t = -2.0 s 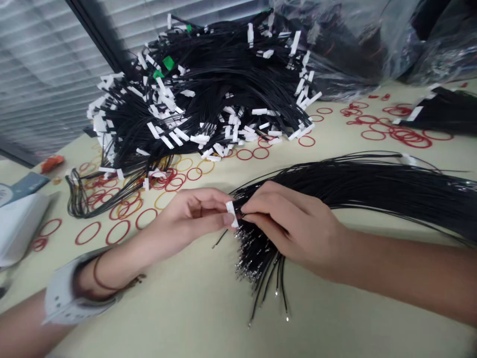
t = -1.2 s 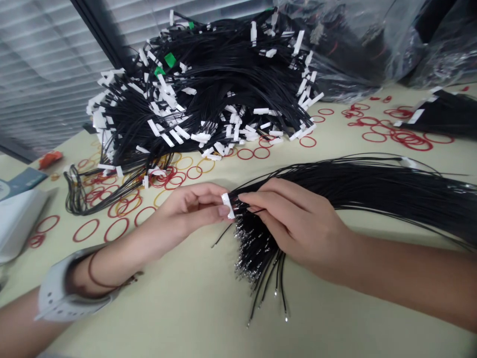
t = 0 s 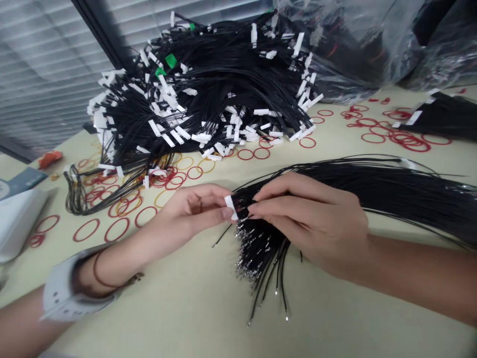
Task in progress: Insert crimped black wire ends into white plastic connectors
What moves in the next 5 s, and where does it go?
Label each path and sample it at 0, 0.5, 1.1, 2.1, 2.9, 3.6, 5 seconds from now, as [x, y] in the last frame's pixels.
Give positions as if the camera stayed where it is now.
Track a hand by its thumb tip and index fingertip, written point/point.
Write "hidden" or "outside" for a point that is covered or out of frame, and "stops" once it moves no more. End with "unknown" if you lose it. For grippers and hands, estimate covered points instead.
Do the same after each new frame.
crimped black wire: hidden [238, 225] [252, 215] [250, 196] [250, 197] [251, 208] [251, 217]
left hand: [234, 212]/[240, 208] [228, 207]/[233, 198] [229, 206]/[233, 201] [228, 205]/[231, 200] [230, 205]/[234, 200] [231, 209]/[237, 202] [232, 217]/[241, 207]
right hand: [262, 207]/[250, 217] [261, 225]/[240, 231] [257, 209]/[259, 216] [256, 198]/[252, 203] [259, 200]/[253, 204] [262, 210]/[254, 214] [265, 216]/[258, 228]

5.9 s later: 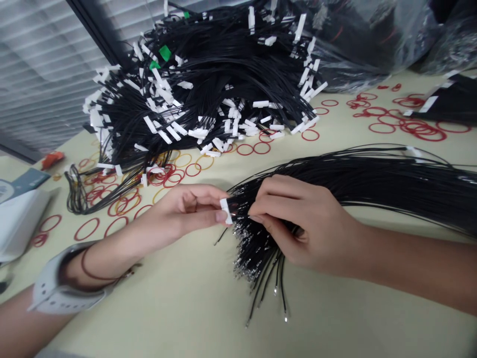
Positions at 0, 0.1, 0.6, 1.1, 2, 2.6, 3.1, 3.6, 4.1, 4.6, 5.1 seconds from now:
white plastic connector: [226, 211] [226, 211] [227, 211] [230, 213] [229, 206] [230, 208] [230, 208] [232, 210] [232, 214] [233, 214] [237, 217]
crimped black wire: [248, 215] [248, 215] [248, 214] [248, 212] [247, 211] [247, 211] [246, 211] [243, 218] [242, 219] [243, 220] [243, 224]
left hand: [230, 215]/[242, 207] [230, 215]/[241, 207] [229, 215]/[241, 208] [233, 219]/[240, 211] [231, 212]/[239, 205] [233, 213]/[242, 207] [233, 215]/[242, 206] [234, 218]/[245, 207] [235, 222]/[245, 212] [236, 222]/[245, 215] [242, 231]/[257, 218]
right hand: [266, 213]/[253, 224] [265, 214]/[254, 225] [274, 216]/[255, 223] [272, 217]/[255, 220] [258, 207]/[248, 204] [258, 208]/[243, 193] [253, 208]/[242, 190] [249, 217]/[245, 203] [252, 218]/[245, 217] [256, 219]/[246, 214] [249, 224]/[252, 228]

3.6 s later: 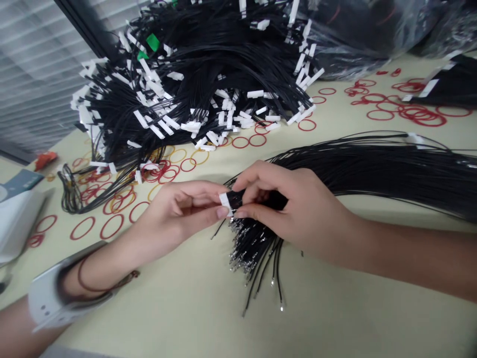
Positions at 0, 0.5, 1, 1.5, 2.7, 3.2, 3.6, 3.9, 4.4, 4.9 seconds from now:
white plastic connector: [226, 204] [226, 208] [226, 208] [231, 211] [225, 200] [212, 182] [200, 183] [199, 187] [206, 195] [211, 196]
left hand: [228, 212]/[239, 200] [229, 215]/[238, 205] [230, 216]/[239, 209] [236, 224]/[251, 211] [234, 208]/[241, 202] [221, 208]/[217, 152] [210, 184]/[213, 184] [208, 184]/[212, 188] [214, 196]/[218, 197] [215, 196]/[221, 197]
right hand: [243, 210]/[238, 196] [246, 211]/[239, 210] [250, 212]/[239, 207] [244, 217]/[245, 221] [252, 205]/[234, 214] [241, 180]/[228, 177] [250, 210]/[254, 217] [267, 196]/[261, 215] [237, 188]/[235, 198] [245, 192]/[243, 201]

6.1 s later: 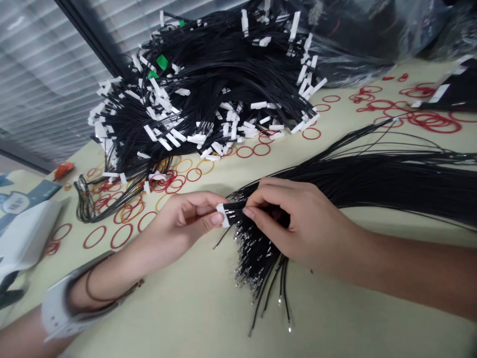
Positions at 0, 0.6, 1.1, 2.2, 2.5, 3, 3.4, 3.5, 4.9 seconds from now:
crimped black wire: [243, 210] [242, 212] [242, 212] [242, 210] [242, 208] [242, 208] [241, 208] [242, 208] [242, 220]

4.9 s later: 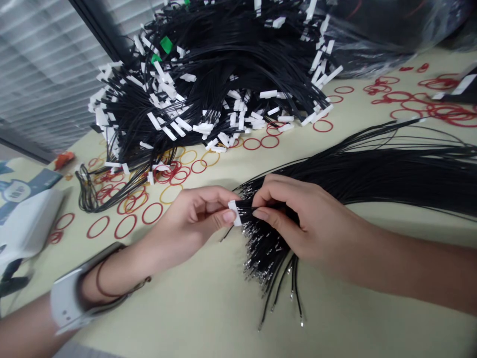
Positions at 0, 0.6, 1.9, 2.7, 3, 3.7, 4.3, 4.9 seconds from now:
white plastic connector: [235, 213] [235, 212] [241, 227] [241, 218] [241, 223] [231, 207] stops
crimped black wire: [252, 212] [250, 209] [251, 223] [251, 212] [250, 221] hidden hidden hidden
crimped black wire: hidden hidden hidden hidden hidden [261, 215] [251, 207] [258, 200]
left hand: [237, 212]/[244, 210] [239, 216]/[244, 213] [243, 227]/[248, 228] [243, 222]/[250, 222] [245, 225]/[251, 225] [238, 206]/[243, 207] stops
right hand: [260, 208]/[261, 218] [257, 206]/[260, 220] [265, 223]/[263, 233] [258, 211]/[264, 222] [258, 216]/[264, 227] [268, 211]/[267, 218] [259, 206]/[260, 212] [271, 201]/[270, 210]

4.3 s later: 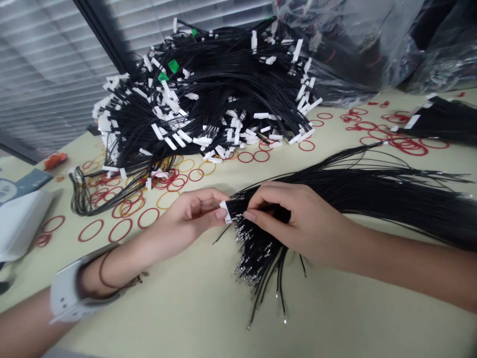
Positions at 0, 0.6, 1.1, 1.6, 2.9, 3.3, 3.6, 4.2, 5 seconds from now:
crimped black wire: [244, 214] [249, 208] [248, 212] [248, 219] [248, 224] [248, 223] [249, 210] [248, 215] [248, 217]
left hand: [231, 211]/[237, 211] [232, 213]/[238, 213] [233, 218]/[237, 213] [233, 221]/[238, 216] [234, 216]/[240, 218] [232, 211]/[240, 210] [234, 213]/[241, 212] [237, 214]/[241, 213] [236, 218]/[242, 216]
right hand: [250, 213]/[251, 219] [260, 209]/[260, 217] [258, 211]/[256, 221] [265, 218]/[256, 224] [260, 218]/[252, 228] [261, 217]/[257, 227] [258, 209]/[258, 217] [256, 213]/[255, 220] [260, 219]/[255, 221]

